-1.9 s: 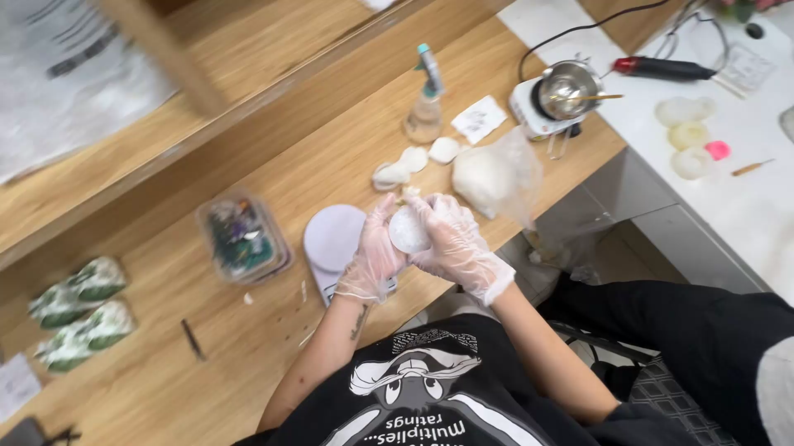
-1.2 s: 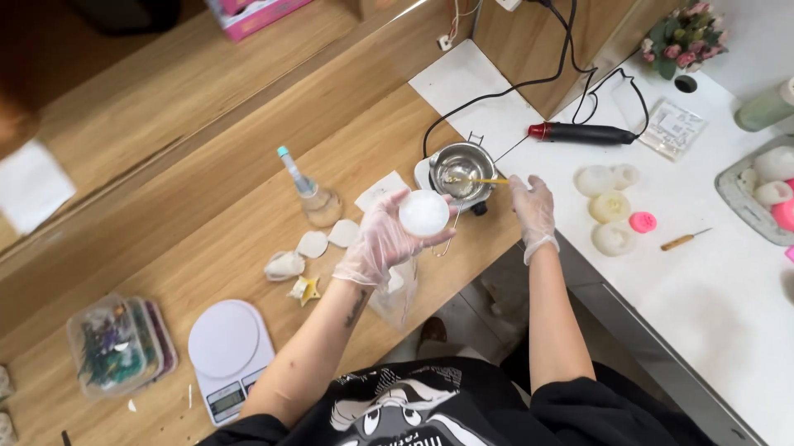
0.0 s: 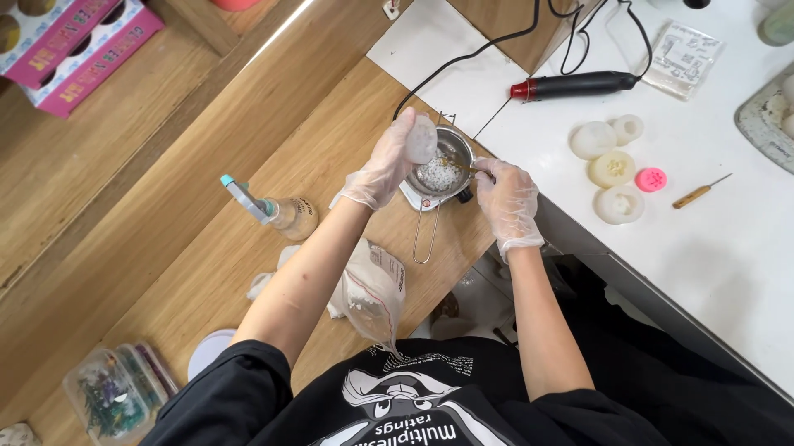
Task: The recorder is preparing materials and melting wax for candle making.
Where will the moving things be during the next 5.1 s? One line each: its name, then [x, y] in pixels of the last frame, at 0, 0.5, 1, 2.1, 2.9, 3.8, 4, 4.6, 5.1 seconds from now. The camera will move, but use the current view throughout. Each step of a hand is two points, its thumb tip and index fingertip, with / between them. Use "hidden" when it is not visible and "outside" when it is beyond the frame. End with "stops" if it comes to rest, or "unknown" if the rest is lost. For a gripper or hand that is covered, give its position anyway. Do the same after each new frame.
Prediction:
round white silicone mold: [421, 139] [456, 154] [450, 152] [447, 147] [437, 136] [419, 144] [409, 151] [292, 250] outside
left hand: [407, 109]/[428, 117] [463, 177]/[466, 131] [475, 157]/[451, 134] [467, 148]/[451, 139] [419, 93]/[453, 113] [406, 116]/[442, 110] [395, 123]/[434, 120] [228, 258]/[264, 214] outside
right hand: [481, 172]/[475, 167] [482, 179]/[478, 169] [481, 179]/[478, 172] [477, 181]/[475, 173] [474, 183]/[473, 169] [433, 169]/[435, 164] [451, 161]/[451, 157] [304, 238]/[298, 221] [147, 390]/[139, 375]

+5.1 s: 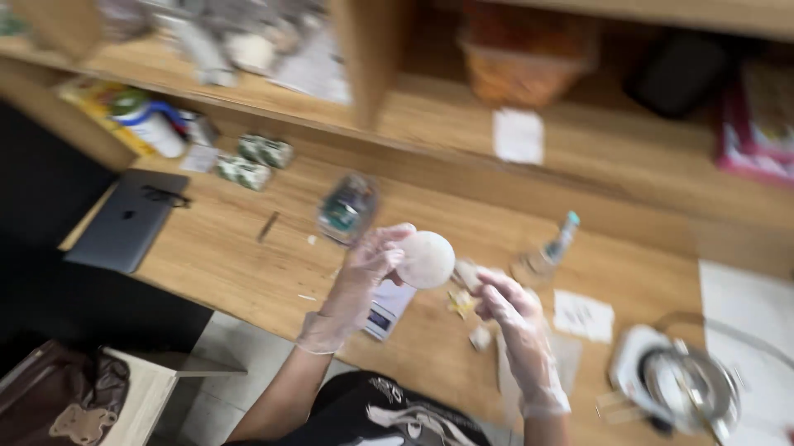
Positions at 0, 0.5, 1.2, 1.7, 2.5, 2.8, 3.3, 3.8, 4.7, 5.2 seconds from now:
round white silicone mold: [424, 259] [104, 69] [222, 49] [595, 44] outside hidden hidden hidden hidden hidden
clear zip bag of white wax: [536, 378] [536, 378] [536, 378] [536, 378] [536, 378] [536, 378] [536, 378] [517, 370] [510, 375] [507, 379]
left hand: [397, 255]/[407, 234] [89, 84]/[70, 62] [179, 74]/[165, 17] [523, 113]/[582, 12] outside [446, 117]/[459, 88] [526, 321]/[552, 326] [505, 312]/[503, 315] [515, 336]/[511, 340] [527, 358]/[522, 354]
right hand: [488, 292]/[478, 276] [399, 264]/[393, 257] [430, 297]/[425, 290] [593, 235]/[654, 170] outside unknown

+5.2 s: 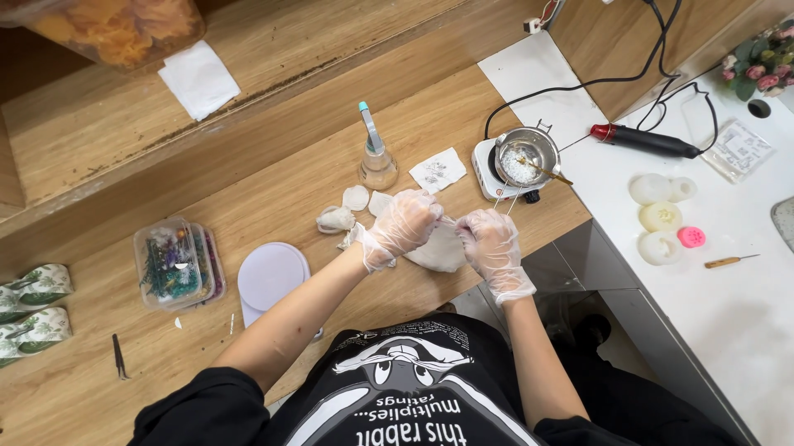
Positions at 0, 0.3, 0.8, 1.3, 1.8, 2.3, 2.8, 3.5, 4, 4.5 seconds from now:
clear zip bag of white wax: [438, 245] [442, 249] [435, 247] [389, 211] [250, 169] [260, 174] stops
gold stirring spoon: [548, 172] [548, 172] [548, 172] [548, 172] [548, 172] [548, 172] [580, 141] [611, 134] stops
small white electric hot plate: [507, 168] [507, 168] [507, 168] [507, 168] [507, 168] [507, 168] [507, 168] [507, 168] [520, 171] [531, 161]
left hand: [436, 219]/[431, 220] [443, 228]/[443, 227] [403, 228]/[400, 229] [318, 164]/[317, 168] [174, 153]/[188, 154] [260, 209]/[213, 199] [417, 263]/[415, 254] [502, 209]/[497, 210] [431, 252]/[434, 254] [422, 267]/[418, 264]
right hand: [457, 232]/[459, 231] [452, 233]/[454, 230] [466, 239]/[471, 237] [508, 213]/[530, 227] [496, 245]/[506, 247] [556, 231]/[572, 217] [590, 146]/[587, 145] [579, 162]/[570, 150] [556, 185]/[550, 179] [576, 181]/[581, 164]

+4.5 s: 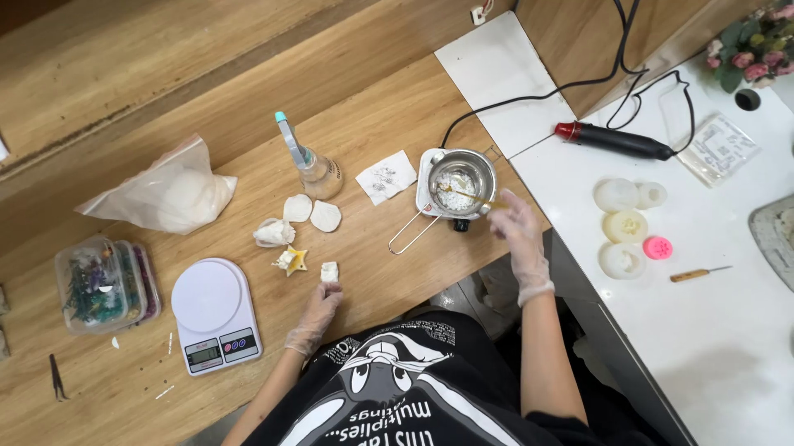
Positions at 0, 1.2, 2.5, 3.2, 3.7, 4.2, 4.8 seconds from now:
right hand: [488, 217]/[503, 194] [485, 189]/[483, 199] [486, 178]/[482, 175] [494, 189]/[491, 182] [503, 185]/[495, 187] [500, 185]/[494, 184] [497, 179]/[492, 179]

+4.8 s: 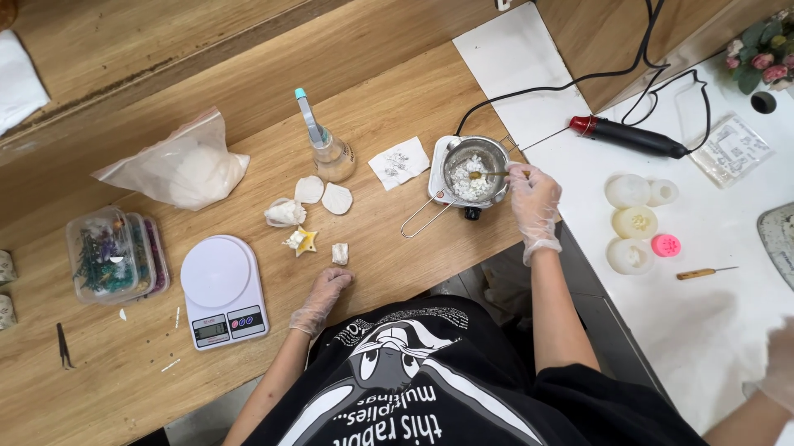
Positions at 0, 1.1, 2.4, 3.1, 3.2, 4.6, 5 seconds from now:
gold stirring spoon: [495, 173] [503, 168] [498, 171] [493, 167] [499, 165] [518, 184] [524, 191]
left hand: [349, 277]/[351, 276] [425, 237]/[425, 199] [418, 211]/[417, 184] [411, 211]/[411, 185] [411, 211]/[409, 185] [455, 209]/[449, 216] [456, 207]/[450, 215]
right hand: [514, 168]/[509, 168] [517, 168]/[508, 172] [523, 171]/[512, 167] [505, 169]/[501, 162] [511, 173]/[505, 170] [541, 203]/[532, 190] [540, 213]/[539, 198]

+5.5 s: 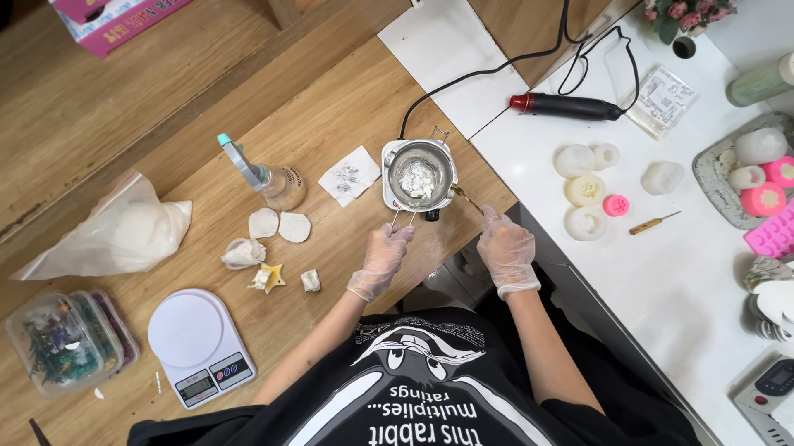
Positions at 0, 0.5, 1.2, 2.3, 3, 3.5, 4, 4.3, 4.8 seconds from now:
gold stirring spoon: [471, 202] [468, 203] [470, 201] [468, 199] [447, 191] [447, 170] [429, 177] [416, 181] [439, 163]
left hand: [412, 228]/[409, 238] [411, 230]/[410, 236] [411, 230]/[409, 238] [410, 228]/[407, 237] [410, 228]/[404, 232] [391, 242]/[383, 211] stops
right hand: [490, 222]/[485, 208] [484, 224]/[480, 213] [486, 221]/[483, 209] [482, 221]/[477, 210] [461, 190]/[454, 187] [462, 183]/[461, 176] [453, 183]/[447, 185] [428, 176]/[426, 175] [446, 164]/[439, 165]

